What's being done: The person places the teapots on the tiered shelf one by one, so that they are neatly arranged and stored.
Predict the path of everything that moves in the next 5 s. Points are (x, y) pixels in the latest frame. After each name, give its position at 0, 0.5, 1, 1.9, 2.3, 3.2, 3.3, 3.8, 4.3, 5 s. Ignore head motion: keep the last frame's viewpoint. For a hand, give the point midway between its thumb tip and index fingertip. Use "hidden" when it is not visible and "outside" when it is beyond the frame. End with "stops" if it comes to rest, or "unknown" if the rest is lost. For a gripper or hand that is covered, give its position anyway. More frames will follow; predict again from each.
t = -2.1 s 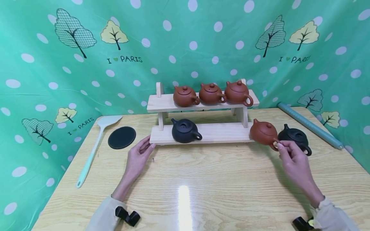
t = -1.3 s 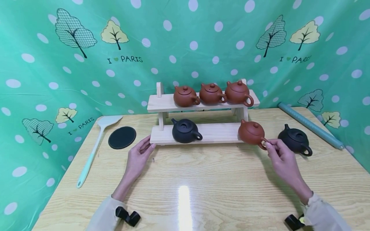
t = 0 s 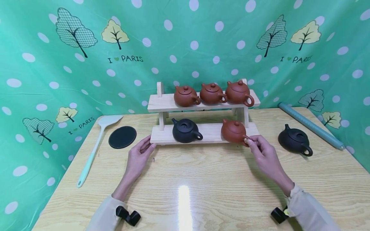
reddish-brown clay teapot: (234, 132) (227, 131) (221, 131) (216, 130) stops
right hand: (246, 142) (239, 140) (233, 140) (227, 138) (226, 138) (224, 137) (224, 137) (230, 137) (241, 139) (262, 143)

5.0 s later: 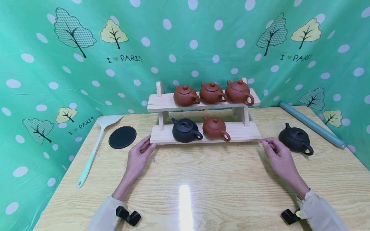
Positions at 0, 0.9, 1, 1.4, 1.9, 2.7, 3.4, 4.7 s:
black clay teapot: (295, 139) (295, 139) (295, 139) (295, 139) (295, 139) (295, 140) (295, 140) (285, 137)
right hand: (262, 142) (291, 145) (293, 145) (303, 146) (312, 148) (311, 151) (311, 152) (305, 149)

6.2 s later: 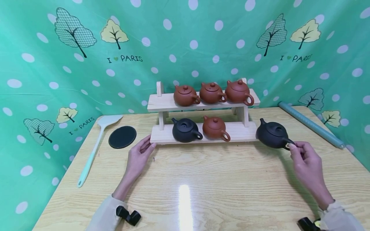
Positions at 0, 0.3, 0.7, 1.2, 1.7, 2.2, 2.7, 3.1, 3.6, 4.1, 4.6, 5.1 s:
black clay teapot: (273, 135) (270, 134) (264, 134) (258, 133) (252, 132) (246, 131) (242, 131) (240, 130) (239, 129) (238, 129) (238, 128) hidden
right hand: (292, 147) (288, 146) (283, 145) (277, 144) (269, 142) (263, 141) (257, 139) (257, 139) (254, 138) (253, 138) (251, 137) unknown

